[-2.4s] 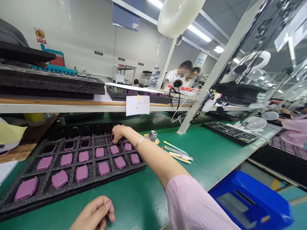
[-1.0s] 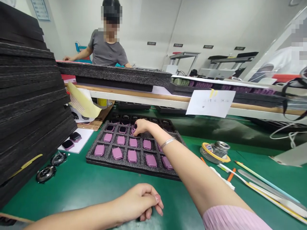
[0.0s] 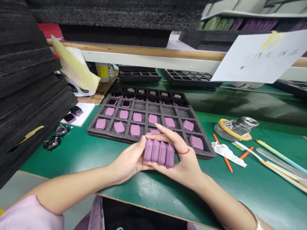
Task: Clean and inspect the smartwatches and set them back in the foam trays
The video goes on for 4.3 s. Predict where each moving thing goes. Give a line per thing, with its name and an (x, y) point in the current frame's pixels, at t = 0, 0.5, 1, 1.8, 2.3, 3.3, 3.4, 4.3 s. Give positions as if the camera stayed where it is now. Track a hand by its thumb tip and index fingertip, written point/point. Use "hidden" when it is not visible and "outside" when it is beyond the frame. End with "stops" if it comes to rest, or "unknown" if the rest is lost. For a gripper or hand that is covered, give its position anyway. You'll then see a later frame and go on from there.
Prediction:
purple smartwatch: (170, 156) (172, 158) (161, 155) (169, 161) (162, 162) (171, 160) (172, 161) (169, 163)
purple smartwatch: (163, 153) (164, 155) (154, 153) (162, 159) (156, 159) (164, 158) (164, 158) (162, 161)
purple smartwatch: (155, 151) (157, 153) (148, 151) (155, 157) (149, 157) (157, 156) stops
purple smartwatch: (148, 149) (150, 151) (142, 149) (147, 156) (142, 155) (149, 154) stops
left hand: (148, 133)/(162, 141) (151, 136)/(160, 141) (170, 166)/(157, 147) (175, 183)/(161, 147) (173, 176)/(165, 155) (170, 189)/(157, 127) (174, 184)/(160, 134) (163, 162)/(160, 149)
right hand: (147, 159)/(156, 124) (148, 160)/(159, 124) (144, 157)/(155, 123) (144, 169)/(159, 129) (143, 170)/(156, 134) (144, 167)/(162, 121) (146, 166)/(164, 121) (145, 166)/(163, 127)

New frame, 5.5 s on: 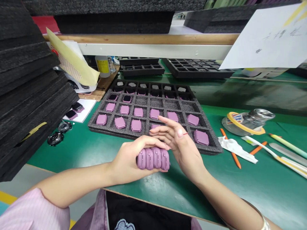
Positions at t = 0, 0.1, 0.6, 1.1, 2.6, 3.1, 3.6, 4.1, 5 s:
purple smartwatch: (165, 160) (165, 160) (169, 155) (156, 155) (154, 149) (155, 149) (153, 148) (153, 150) (187, 105)
purple smartwatch: (157, 158) (157, 158) (161, 153) (150, 149) (142, 151) (143, 150) (143, 149) (140, 151) (150, 145)
purple smartwatch: (150, 158) (150, 159) (154, 152) (144, 147) (137, 152) (138, 151) (138, 150) (135, 152) (141, 148)
purple smartwatch: (141, 159) (142, 160) (147, 152) (138, 146) (132, 153) (133, 153) (133, 150) (132, 153) (135, 151)
left hand: (166, 171)/(165, 149) (165, 171)/(167, 150) (162, 166)/(162, 127) (168, 156)/(163, 145) (143, 132)/(164, 149) (146, 134)/(160, 140) (148, 135)/(157, 139) (144, 132)/(162, 147) (150, 132)/(157, 138)
right hand: (177, 130)/(159, 118) (172, 134)/(152, 123) (141, 164)/(157, 116) (143, 158)/(144, 126) (148, 163)/(154, 134) (169, 157)/(165, 153) (152, 162)/(151, 148) (151, 158)/(154, 135) (183, 103)/(180, 103)

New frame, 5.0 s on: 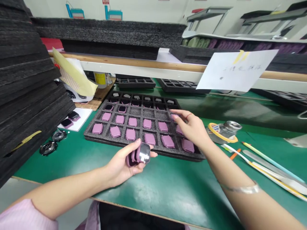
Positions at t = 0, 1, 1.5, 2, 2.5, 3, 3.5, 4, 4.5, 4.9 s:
purple smartwatch: (144, 153) (142, 156) (143, 156) (143, 155) (142, 156) (147, 158) (144, 157) (145, 158) (148, 160) (147, 155)
purple smartwatch: (136, 156) (134, 158) (134, 158) (134, 158) (134, 158) (138, 157) (135, 159) (137, 154) (139, 150) (136, 150)
left hand: (144, 141)/(150, 147) (141, 139)/(153, 152) (142, 139)/(152, 151) (142, 138)/(152, 151) (142, 139)/(151, 152) (146, 141)/(149, 159) (144, 139)/(152, 157) (154, 167)/(150, 154) (156, 177)/(151, 153) (147, 143)/(148, 149)
right hand: (172, 116)/(169, 115) (170, 134)/(171, 136) (163, 140)/(163, 140) (164, 144)/(165, 143) (158, 171)/(146, 165) (139, 171)/(143, 148) (141, 168)/(144, 145) (145, 165)/(144, 149) (149, 164)/(147, 151) (145, 158)/(144, 140)

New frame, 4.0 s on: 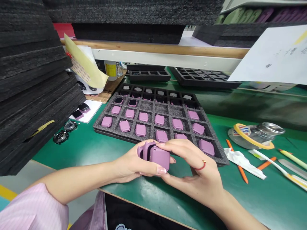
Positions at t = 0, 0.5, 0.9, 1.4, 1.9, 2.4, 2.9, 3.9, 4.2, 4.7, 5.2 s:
purple smartwatch: (160, 158) (162, 161) (160, 154) (178, 111) stops
purple smartwatch: (148, 151) (152, 148) (150, 147) (154, 150) (156, 152) (158, 154) (159, 152) (159, 157) (158, 157) (163, 108) (162, 109)
purple smartwatch: (141, 152) (142, 152) (142, 156) (140, 154) (143, 159) (143, 158) (144, 157) (144, 158) (144, 158) (148, 154) (154, 153)
clear protective film: hidden hidden hidden hidden hidden (184, 125) (174, 138) hidden hidden hidden hidden
left hand: (170, 169)/(163, 153) (171, 180)/(165, 151) (161, 140)/(160, 147) (152, 131)/(165, 147) (155, 133)/(160, 153) (153, 130)/(169, 152) (154, 131)/(168, 152) (159, 135)/(165, 157) (161, 137)/(167, 156) (173, 156)/(160, 156) (157, 133)/(165, 152)
right hand: (157, 164)/(158, 147) (162, 164)/(161, 150) (157, 157)/(157, 136) (177, 108)/(176, 106) (155, 160)/(158, 160) (200, 127)/(201, 127) (177, 150)/(177, 146) (152, 169)/(159, 145) (153, 168)/(159, 145) (159, 114)/(160, 106) (158, 144)/(162, 140)

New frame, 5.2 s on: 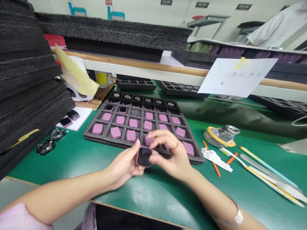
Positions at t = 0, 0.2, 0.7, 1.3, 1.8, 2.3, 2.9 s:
purple smartwatch: (144, 157) (146, 156) (148, 156) (148, 157) (149, 160) (146, 162) (137, 111)
left hand: (147, 138)/(154, 156) (147, 139)/(153, 155) (146, 137)/(160, 153) (145, 137)/(157, 156) (149, 143)/(156, 161) (148, 139)/(152, 155) (151, 145)/(144, 158)
right hand: (147, 148)/(151, 144) (143, 166)/(148, 161) (178, 136)/(179, 143) (163, 169)/(155, 164) (142, 172)/(145, 151) (142, 173)/(148, 150) (134, 114)/(137, 109)

